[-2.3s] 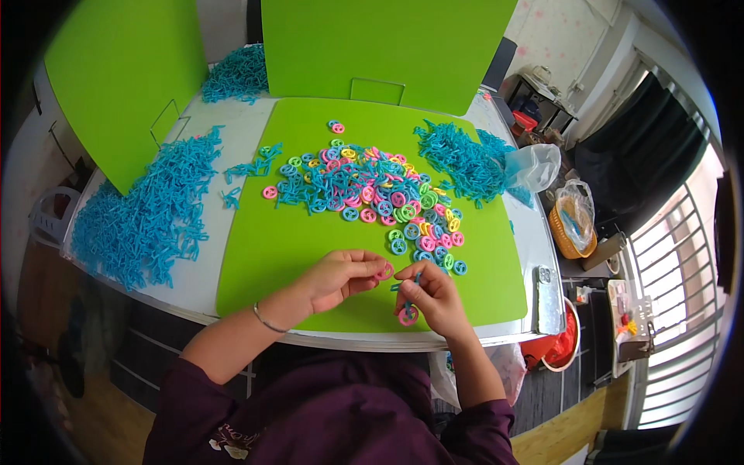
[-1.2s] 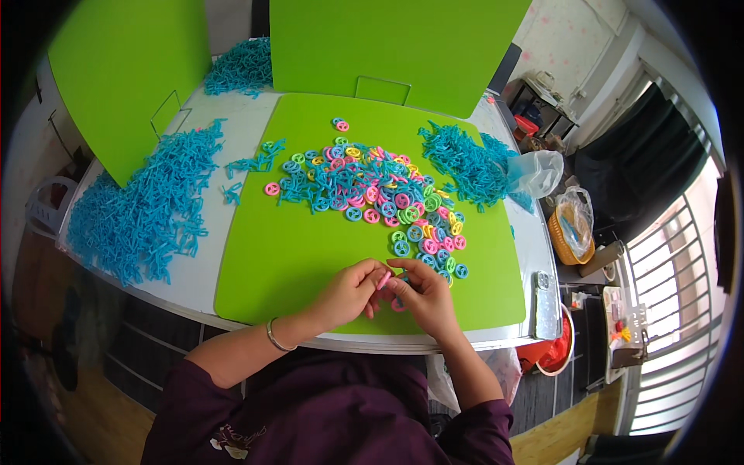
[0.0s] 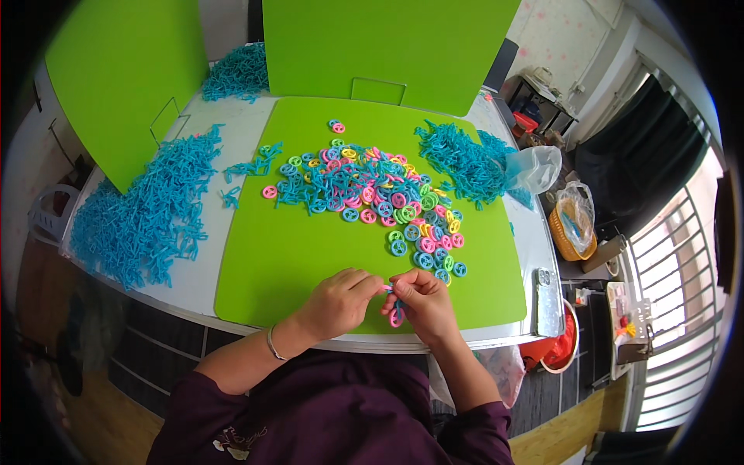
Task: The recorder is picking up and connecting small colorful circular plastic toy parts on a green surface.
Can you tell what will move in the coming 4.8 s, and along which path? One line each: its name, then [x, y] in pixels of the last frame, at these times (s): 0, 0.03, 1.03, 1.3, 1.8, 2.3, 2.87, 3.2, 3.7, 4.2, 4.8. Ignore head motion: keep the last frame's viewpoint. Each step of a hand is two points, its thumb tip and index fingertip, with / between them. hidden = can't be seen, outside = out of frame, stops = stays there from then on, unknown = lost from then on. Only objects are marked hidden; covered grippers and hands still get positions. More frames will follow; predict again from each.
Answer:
pink toy wheel: [386, 287] [386, 287] [387, 279] [419, 306] hidden hidden hidden hidden hidden hidden hidden
teal toy frame with pink wheel: [396, 309] [395, 309] [396, 287] [427, 316] hidden hidden hidden hidden hidden hidden hidden
teal plastic toy frame: hidden hidden hidden hidden hidden hidden [415, 237] [408, 261] [410, 255] [404, 253] [393, 263]
blue toy wheel: hidden hidden hidden hidden hidden hidden hidden hidden [366, 245] [363, 247] [378, 256]
left hand: [371, 291]/[379, 285] [371, 290]/[379, 285] [383, 282]/[385, 263] [372, 276]/[370, 254] [332, 229]/[335, 195] [333, 245]/[343, 209] [356, 258]/[357, 241] [345, 243]/[341, 233] [343, 250]/[344, 238] [361, 251]/[366, 237] [370, 249]/[378, 253]
right hand: [398, 283]/[393, 286] [397, 284]/[391, 287] [397, 290]/[397, 269] [431, 316]/[432, 294] [480, 374]/[486, 341] [355, 262]/[354, 233] [419, 231]/[414, 229] [411, 244]/[402, 229] [409, 258]/[407, 243] [405, 259]/[398, 251] [397, 259]/[389, 256]

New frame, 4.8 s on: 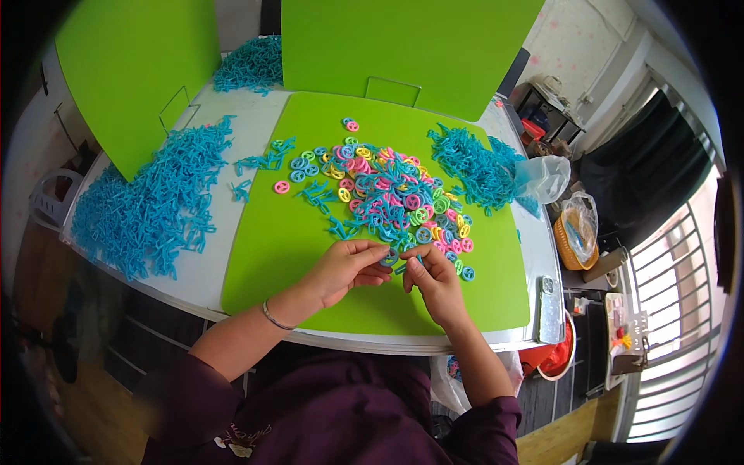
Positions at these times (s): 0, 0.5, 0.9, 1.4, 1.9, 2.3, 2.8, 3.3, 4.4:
teal plastic toy frame: [405, 264] [399, 273] [406, 275] [410, 267] [438, 280] [418, 282] [414, 274] [403, 266] [504, 351]
blue toy wheel: [389, 257] [389, 267] [394, 268] [402, 253] [432, 262] [413, 283] [399, 277] [392, 281] [496, 348]
blue toy wheel: hidden hidden hidden hidden [386, 233] [386, 231] [383, 251] [390, 255] [512, 354]
left hand: [382, 249]/[389, 254] [383, 258]/[382, 266] [386, 260]/[385, 270] [384, 254]/[378, 256] [354, 240]/[355, 229] [382, 241]/[384, 229] [379, 243]/[384, 249] [380, 250]/[388, 246] [341, 239]/[334, 211]
right hand: [409, 260]/[401, 257] [396, 269]/[399, 265] [403, 260]/[406, 268] [416, 256]/[403, 241] [435, 284]/[438, 252] [418, 289]/[419, 281] [413, 263]/[406, 264] [400, 262]/[394, 253] [502, 362]/[507, 341]

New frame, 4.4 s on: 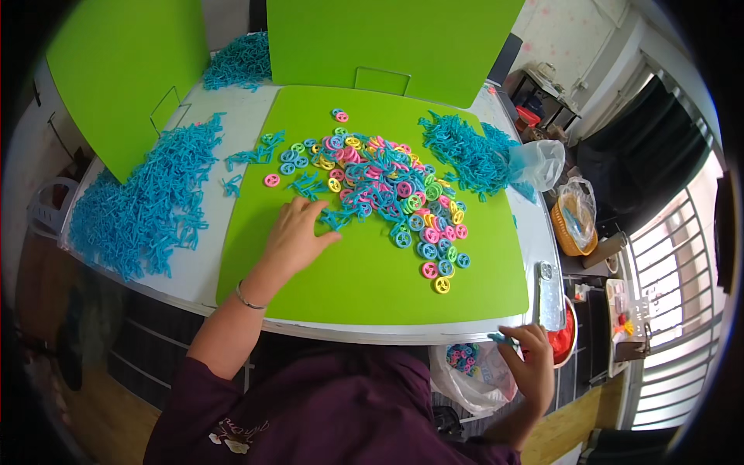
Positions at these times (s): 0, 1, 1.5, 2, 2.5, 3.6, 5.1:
teal plastic toy frame: hidden [446, 274] [418, 266] [412, 269] [406, 270] [442, 300] [421, 282]
blue toy wheel: [402, 239] [400, 239] [397, 252] [397, 260] [393, 262] [443, 319] [421, 304]
blue toy wheel: [429, 251] [429, 251] [429, 251] [429, 251] [429, 251] [429, 252] [388, 312]
left hand: [334, 231]/[327, 202] [397, 242]/[404, 230] [389, 252]/[396, 244] [388, 258]/[394, 251] [385, 256]/[391, 252] [423, 258]/[426, 247] [373, 318]/[380, 308]
right hand: [502, 351]/[506, 330] [438, 280]/[441, 265] [415, 267]/[408, 258] [405, 270]/[399, 259] [397, 277]/[400, 263] [446, 293]/[442, 290] [430, 271]/[424, 268]

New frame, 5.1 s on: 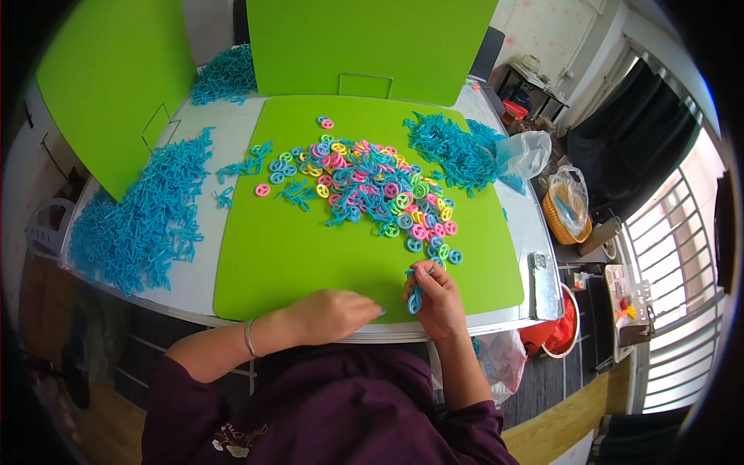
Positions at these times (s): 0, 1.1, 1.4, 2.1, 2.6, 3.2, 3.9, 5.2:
pile of colorful wheels and teal frames: [372, 186] [372, 186] [372, 186] [372, 186] [372, 186] [372, 186] [372, 186] [356, 226]
teal plastic toy frame: [413, 280] [388, 279] [388, 285] [394, 275] [401, 283] [396, 297] [455, 350] hidden
blue toy wheel: [414, 302] [388, 300] [387, 306] [375, 297] [387, 299] [390, 310] [463, 362] hidden
blue toy wheel: [381, 312] [382, 267] [384, 273] [378, 264] [383, 276] [389, 278] [446, 345] hidden
left hand: [367, 318]/[374, 309] [367, 270]/[377, 262] [370, 271]/[380, 265] [369, 264]/[375, 258] [381, 286]/[390, 249] [386, 294]/[391, 242] [338, 219]/[322, 167] [335, 206]/[324, 177]
right hand: [421, 268]/[414, 266] [397, 261]/[394, 266] [394, 266]/[391, 270] [382, 270]/[395, 261] [393, 284]/[392, 277] [397, 289]/[393, 276] [457, 341]/[454, 335] [362, 188]/[355, 175]

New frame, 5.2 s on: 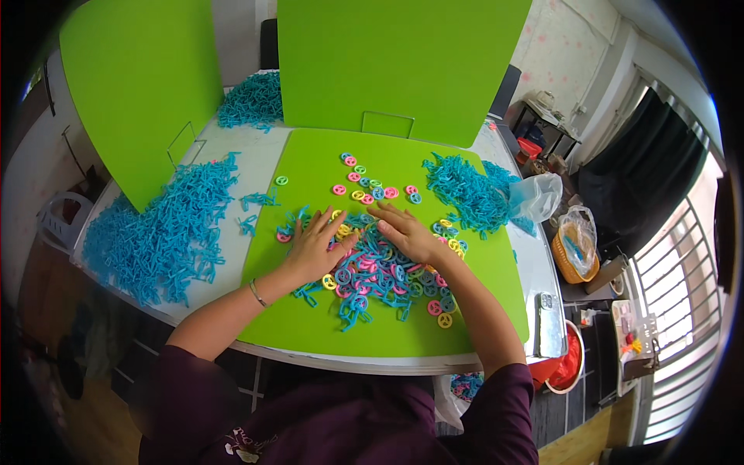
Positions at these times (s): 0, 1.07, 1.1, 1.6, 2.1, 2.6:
teal plastic toy frame: hidden [403, 307] [402, 307] [396, 314] [391, 324] [392, 320]
blue toy wheel: hidden [353, 300] [353, 301] [373, 308] [377, 317] [379, 315]
left hand: [353, 242]/[343, 213] [340, 301]/[346, 287] [343, 304]/[349, 290] [367, 308]/[370, 301] stops
right hand: [380, 227]/[373, 213] [403, 314]/[411, 302] [402, 315]/[410, 302] [388, 319]/[391, 301] [379, 329]/[384, 314] [384, 329]/[385, 312]

